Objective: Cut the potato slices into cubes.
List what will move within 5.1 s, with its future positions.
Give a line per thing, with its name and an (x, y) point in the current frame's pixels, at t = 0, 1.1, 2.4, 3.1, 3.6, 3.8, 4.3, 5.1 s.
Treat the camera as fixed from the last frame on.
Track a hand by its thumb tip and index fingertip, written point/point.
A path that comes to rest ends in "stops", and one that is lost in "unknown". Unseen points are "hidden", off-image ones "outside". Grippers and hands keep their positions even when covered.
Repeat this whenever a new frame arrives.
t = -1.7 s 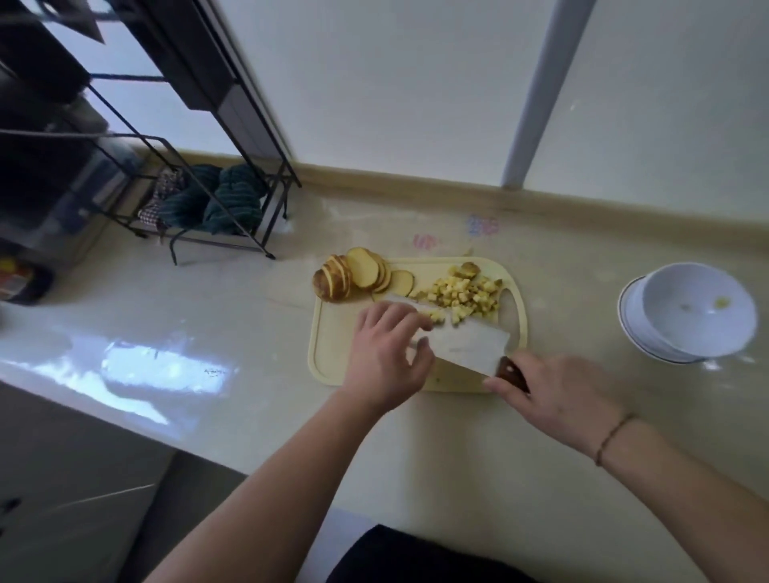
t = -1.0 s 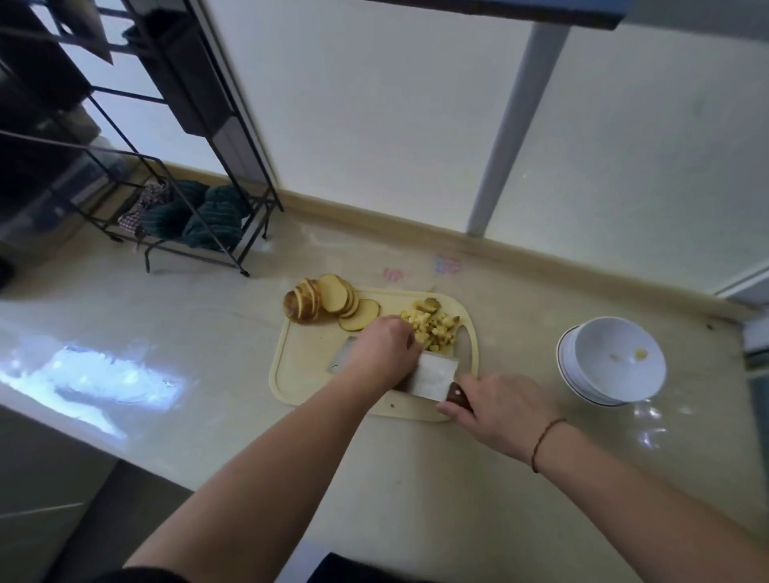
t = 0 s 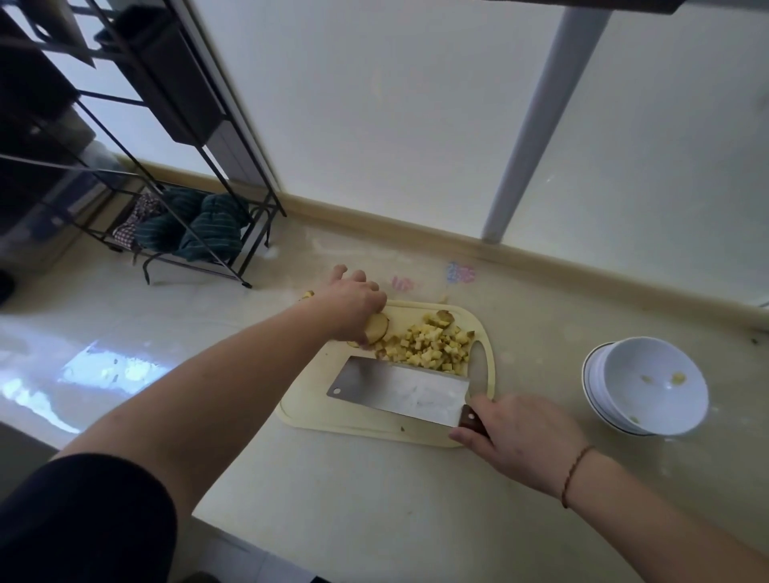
cleaver with wooden handle: (408, 393) (403, 404) (399, 411) (407, 411) (398, 396) (392, 398) (399, 416) (383, 400)
potato slices for dicing: (374, 327) (324, 392) (374, 393) (375, 393) (373, 394) stops
left hand: (370, 346)/(377, 310) (329, 388)/(316, 365) (384, 414)/(380, 397) (384, 415)/(382, 393) (384, 415)/(380, 397) (381, 414)/(377, 400) stops
right hand: (448, 423)/(472, 409) (441, 433)/(453, 473) (439, 445)/(451, 470) (441, 436)/(449, 467) (430, 430)/(436, 460) (427, 437)/(435, 466) (441, 452)/(456, 480) (416, 435)/(440, 472)

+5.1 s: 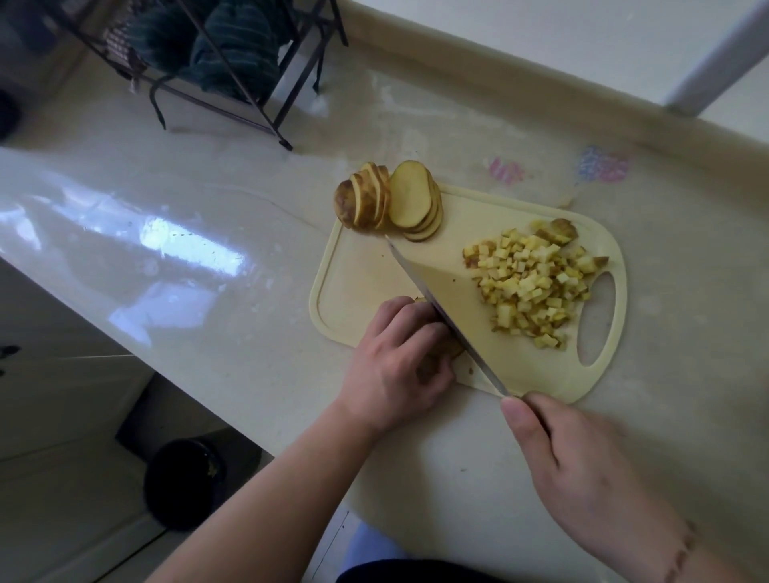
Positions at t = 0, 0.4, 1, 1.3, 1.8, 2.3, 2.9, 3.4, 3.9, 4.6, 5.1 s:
cleaver with wooden handle: (461, 338) (465, 344) (459, 340) (471, 345) (470, 374) (461, 345) (440, 363) (438, 338) (426, 353) (427, 326) (410, 326)
potato slices for dicing: (441, 331) (436, 332) (437, 335) (438, 335) (443, 341) (433, 346) (437, 347) (434, 342) (432, 341) (424, 349) (431, 338)
left hand: (441, 345)/(441, 323) (434, 343)/(429, 335) (434, 345)/(434, 336) (432, 345)/(427, 338) (431, 346)/(429, 335) (431, 345)/(426, 339) (428, 347)/(425, 340) (426, 351)/(424, 341) (416, 347)/(417, 343) (419, 348)/(420, 343) (377, 350)/(377, 345)
right hand: (513, 403)/(530, 451) (526, 421)/(524, 452) (512, 393)/(526, 453) (529, 418)/(545, 465) (541, 452)/(549, 483) (514, 400)/(536, 456) (495, 432)/(521, 488) (485, 399)/(511, 452) (478, 430)/(512, 470) (475, 381)/(498, 429) (444, 392)/(479, 427)

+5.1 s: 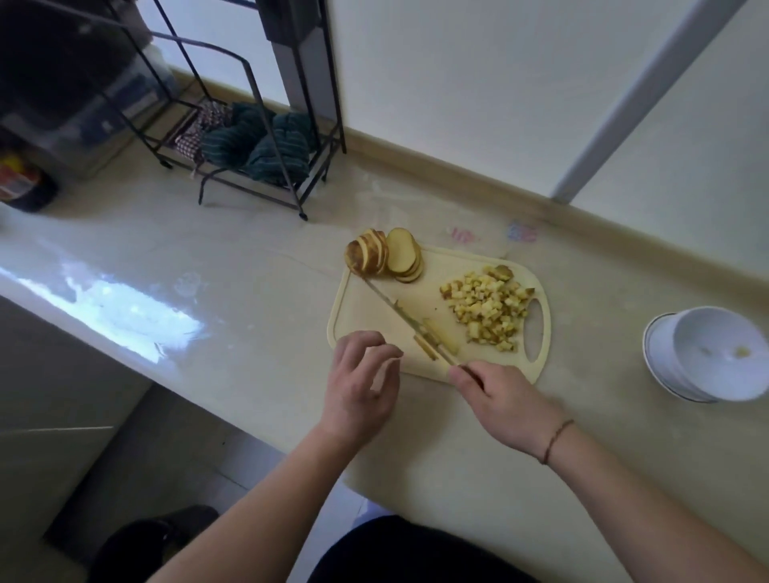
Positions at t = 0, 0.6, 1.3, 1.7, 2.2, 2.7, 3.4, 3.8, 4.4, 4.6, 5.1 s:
cleaver with wooden handle: (418, 329) (426, 380) (534, 447) (513, 396) (518, 395) (493, 372) (481, 357) (501, 356) (557, 352) (541, 354) (524, 356)
left hand: (391, 355)/(393, 348) (420, 347)/(422, 338) (430, 354)/(440, 328) (409, 367)/(402, 340) (391, 346)/(392, 337) (412, 328)/(417, 318) (402, 363)/(401, 354) (438, 343)/(432, 337) (421, 303)/(425, 298) (428, 340)/(425, 327) (437, 328)/(430, 327)
right hand: (448, 367)/(470, 398) (437, 408)/(461, 403) (608, 537)/(610, 517) (566, 469)/(581, 496) (559, 450)/(554, 474) (531, 437)/(532, 463) (511, 405)/(517, 449) (534, 415)/(535, 456) (597, 425)/(564, 461) (580, 424)/(556, 461) (563, 426)/(546, 464)

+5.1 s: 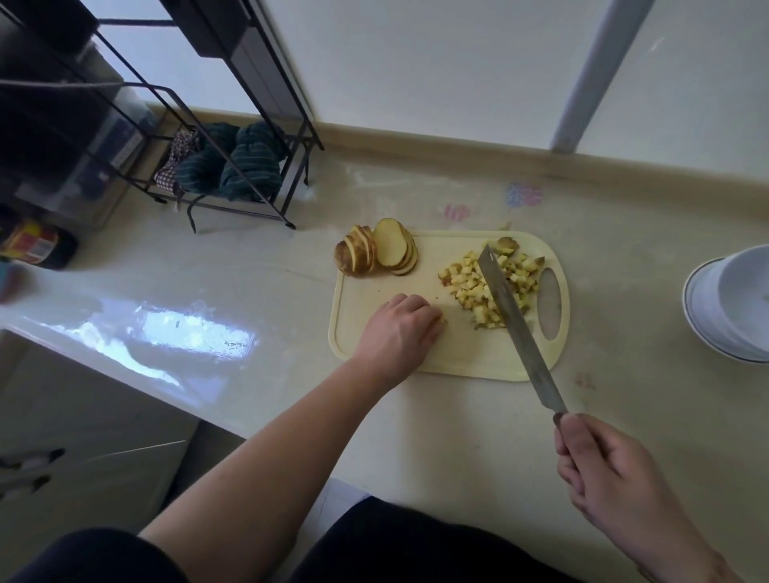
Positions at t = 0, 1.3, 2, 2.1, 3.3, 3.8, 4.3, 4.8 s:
cleaver with wooden handle: (525, 343) (491, 350) (499, 356) (497, 356) (448, 345) (445, 342) (439, 349) (440, 350)
potato slices for dicing: (433, 325) (422, 329) (418, 325) (418, 325) (420, 331) stops
left hand: (437, 320)/(433, 318) (410, 330)/(408, 324) (406, 306)/(407, 298) (412, 304)/(412, 301) (432, 346)/(411, 305) (419, 343)/(408, 327) (417, 338)/(411, 332) (418, 339)/(415, 327)
right hand: (569, 423)/(567, 458) (532, 420)/(543, 456) (539, 426)/(546, 461) (535, 423)/(544, 460) (483, 394)/(498, 433) (475, 387)/(488, 423) (476, 390)/(485, 428) (469, 388)/(477, 427)

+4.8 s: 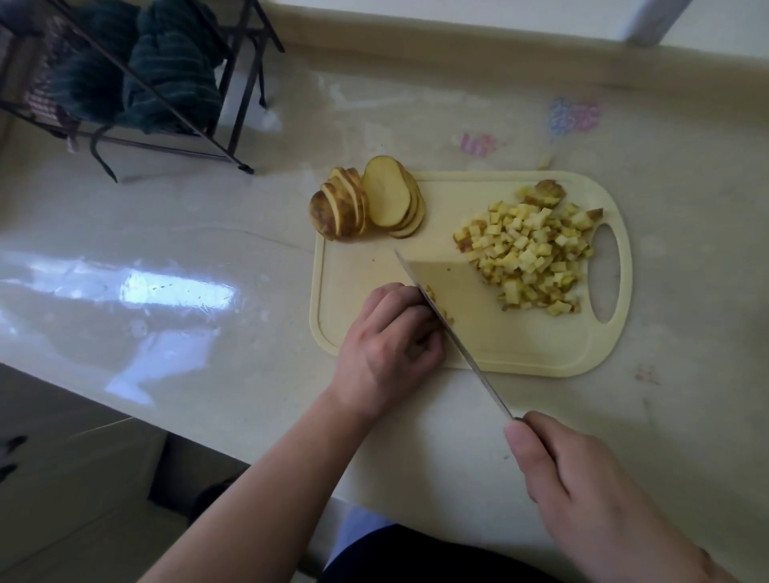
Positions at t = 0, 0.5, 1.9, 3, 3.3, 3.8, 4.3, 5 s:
cleaver with wooden handle: (467, 356) (463, 332) (442, 356) (431, 356) (419, 327) (502, 303) (451, 343) (483, 308)
potato slices for dicing: (430, 316) (423, 321) (417, 326) (414, 331) (410, 331) (408, 316) (405, 324) (404, 326)
left hand: (427, 322)/(423, 308) (425, 325)/(413, 318) (417, 329)/(410, 323) (408, 331)/(404, 329) (410, 335)/(404, 332) (414, 325)/(405, 329) (407, 332)/(391, 326) (421, 327)/(401, 322)
right hand: (523, 430)/(519, 460) (523, 412)/(537, 441) (502, 439)/(514, 462) (483, 429)/(509, 463) (473, 388)/(497, 432) (556, 381)/(573, 423) (508, 415)/(520, 443) (542, 397)/(553, 435)

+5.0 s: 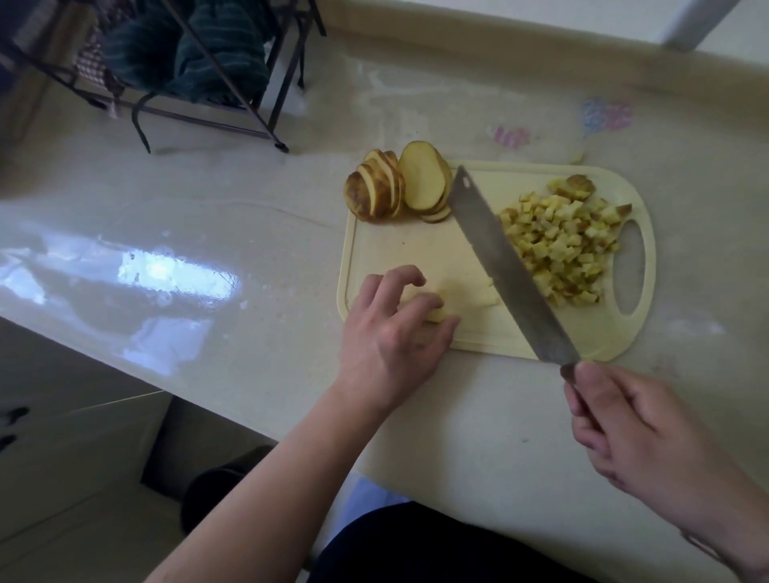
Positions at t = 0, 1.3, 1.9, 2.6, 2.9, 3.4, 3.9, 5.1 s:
cleaver with wooden handle: (520, 288) (588, 332) (487, 325) (485, 312) (480, 314) (478, 319) (480, 309) (467, 310)
potato slices for dicing: (433, 308) hidden (435, 304) (445, 289) (447, 293) (451, 298) (444, 297) (429, 296)
left hand: (450, 309)/(429, 304) (579, 268)/(540, 233) (440, 316)/(427, 306) (445, 299)/(432, 292) (441, 299)/(436, 294) (440, 296)/(442, 289) (437, 299)/(432, 298) (424, 304)/(420, 306)
right hand: (581, 371)/(582, 414) (625, 401)/(659, 420) (553, 393)/(557, 434) (538, 382)/(542, 424) (536, 391)/(540, 430) (526, 390)/(545, 437) (535, 381)/(536, 422) (529, 382)/(541, 422)

